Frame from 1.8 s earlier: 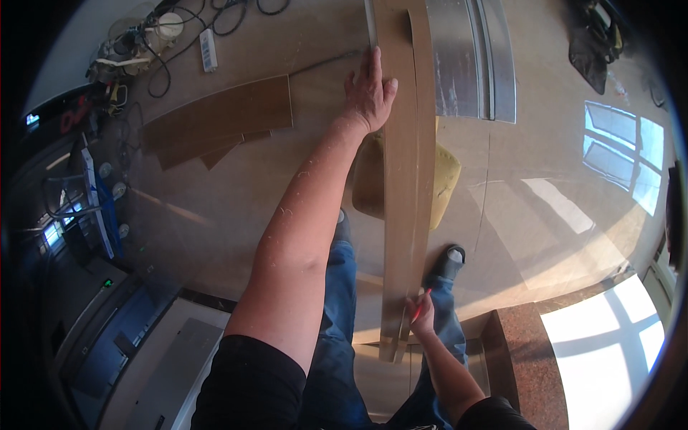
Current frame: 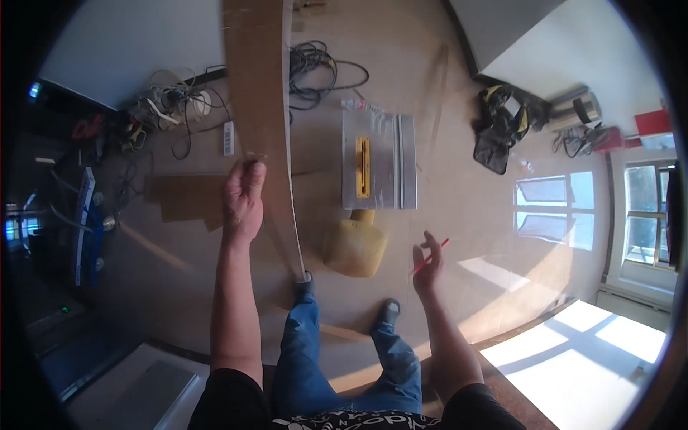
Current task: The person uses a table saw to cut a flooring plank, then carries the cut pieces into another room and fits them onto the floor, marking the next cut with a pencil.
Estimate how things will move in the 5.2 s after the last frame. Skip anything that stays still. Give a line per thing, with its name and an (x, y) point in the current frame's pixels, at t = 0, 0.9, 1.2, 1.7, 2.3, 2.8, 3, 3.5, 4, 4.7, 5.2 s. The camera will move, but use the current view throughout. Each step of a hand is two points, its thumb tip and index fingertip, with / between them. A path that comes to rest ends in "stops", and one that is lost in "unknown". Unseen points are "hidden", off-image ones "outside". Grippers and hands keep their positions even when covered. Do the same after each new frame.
wide brown flooring plank: (261, 107) (427, 287) (421, 272) (312, 187) (299, 168) (295, 146) (296, 145) (298, 142) (298, 140) (297, 147) (297, 148)
red carpenter pencil: (429, 257) (558, 311) (555, 301) (433, 194) (396, 147) (384, 135) (385, 136) (382, 147) (382, 148) stops
left hand: (261, 163)/(266, 164) (332, 212)/(307, 214) (318, 191)/(290, 195) (278, 166)/(266, 176) (267, 181)/(269, 189) (260, 155)/(260, 154) (261, 151)/(258, 148) (254, 146)/(253, 142) (253, 144)/(252, 141) (254, 150)/(253, 147) (254, 151)/(253, 148)
right hand: (417, 251)/(426, 243) (542, 299)/(538, 288) (539, 298)/(532, 285) (420, 185)/(422, 183) (386, 143)/(386, 139) (375, 133)/(375, 129) (377, 136)/(378, 130) (376, 149)/(373, 137) (375, 150)/(372, 139) (375, 154)/(374, 144) (375, 156)/(374, 146)

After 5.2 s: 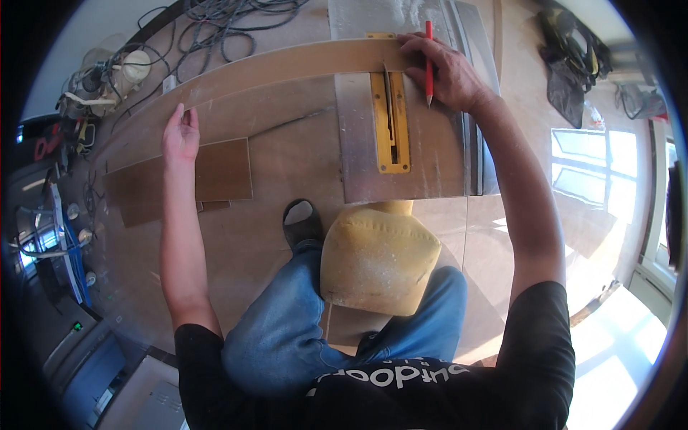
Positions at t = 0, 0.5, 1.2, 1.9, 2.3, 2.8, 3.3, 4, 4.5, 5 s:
wide brown flooring plank: (234, 78) (231, 72) (230, 81) (227, 80) (232, 64) (234, 72) (236, 71) (237, 79) stops
red carpenter pencil: (429, 63) (427, 56) (430, 68) (428, 65) (426, 44) (431, 51) (430, 54) (433, 62) stops
right hand: (413, 70)/(408, 48) (411, 61)/(406, 42) (413, 74)/(409, 55) (411, 72)/(409, 53) (411, 50)/(407, 35) (414, 59)/(409, 41) (414, 61)/(413, 46) (418, 69)/(418, 54) stops

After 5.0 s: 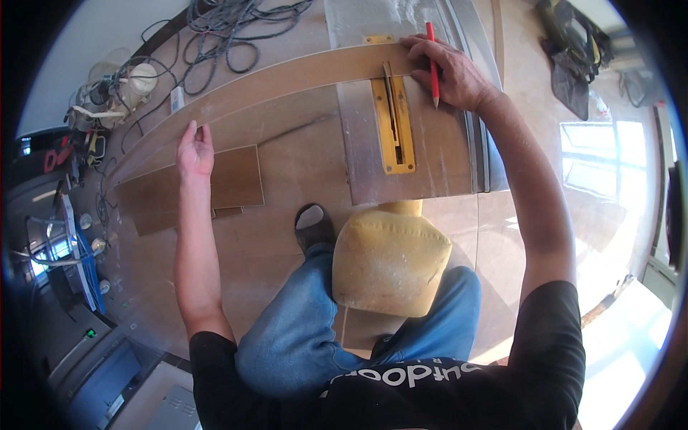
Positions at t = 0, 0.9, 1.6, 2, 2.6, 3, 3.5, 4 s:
red carpenter pencil: (433, 64) (432, 61) (427, 48) (427, 53) (430, 65) (432, 66) (423, 48) (425, 57)
right hand: (419, 72)/(416, 58) (418, 68)/(416, 54) (413, 58)/(413, 44) (414, 61)/(412, 49) (417, 72)/(417, 62) (417, 74)/(418, 63) (411, 56)/(412, 47) (413, 63)/(415, 54)

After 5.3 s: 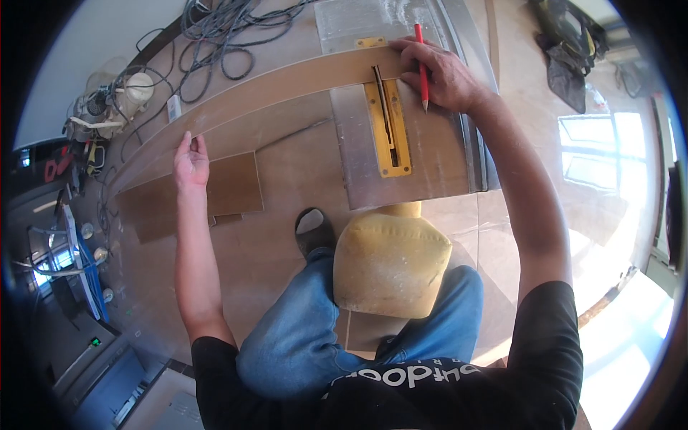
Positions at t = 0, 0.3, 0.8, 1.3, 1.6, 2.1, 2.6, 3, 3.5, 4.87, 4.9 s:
right hand: (408, 76)/(410, 64) (408, 75)/(409, 63) (409, 74)/(414, 67) (414, 76)/(418, 66) (413, 77)/(418, 67) (407, 77)/(413, 68) (411, 77)/(417, 66) (412, 77)/(421, 68) (411, 77)/(420, 68) (403, 62)/(411, 55) (403, 62)/(411, 55)

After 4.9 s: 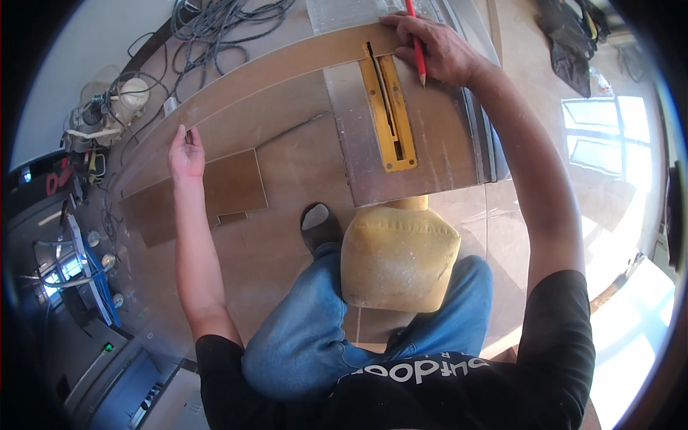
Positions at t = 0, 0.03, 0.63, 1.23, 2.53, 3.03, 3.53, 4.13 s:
wide brown flooring plank: (230, 88) (230, 88) (230, 100) (232, 105) (228, 89) (221, 124) hidden outside
red carpenter pencil: (416, 42) (416, 42) (421, 55) (423, 59) (429, 38) (643, 203) hidden outside
left hand: (179, 129)/(181, 124) (179, 129)/(181, 124) (181, 138)/(179, 133) (182, 143)/(180, 138) (177, 127)/(178, 123) (173, 155)/(164, 140) outside outside
right hand: (402, 50)/(410, 42) (402, 50)/(410, 42) (408, 63)/(415, 53) (407, 68)/(416, 57) (413, 49)/(422, 38) (616, 219)/(607, 163) unknown

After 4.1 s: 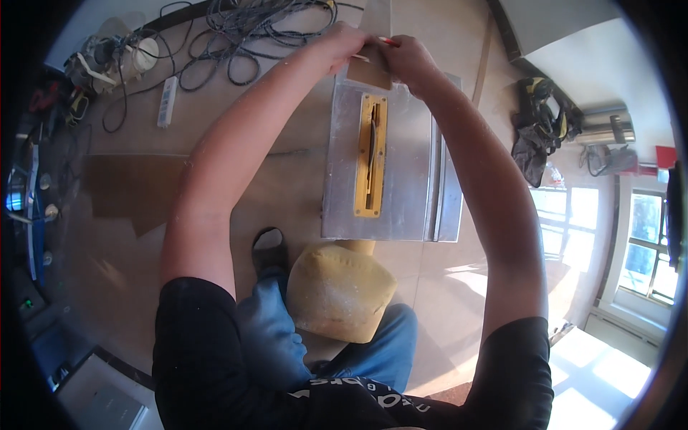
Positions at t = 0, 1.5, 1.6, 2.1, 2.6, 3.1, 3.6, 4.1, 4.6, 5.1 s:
wide brown flooring plank: (375, 24) (377, 73) (371, 78) (372, 79) (367, 85) (366, 90) (367, 94) (366, 96) stops
red carpenter pencil: (389, 42) (404, 89) (402, 88) (403, 95) (398, 95) (397, 98) (397, 102) (395, 106) (394, 109) (392, 113)
left hand: (378, 38)/(380, 41) (385, 50)/(370, 46) (387, 42)/(369, 40) (382, 28)/(369, 36) (371, 24)/(363, 29) (367, 29)/(361, 31) stops
right hand: (382, 50)/(382, 56) (390, 89)/(390, 72) (388, 89)/(388, 72) (391, 96)/(392, 79) (386, 96)/(386, 79) (389, 99)/(385, 85) (388, 102)/(387, 88) stops

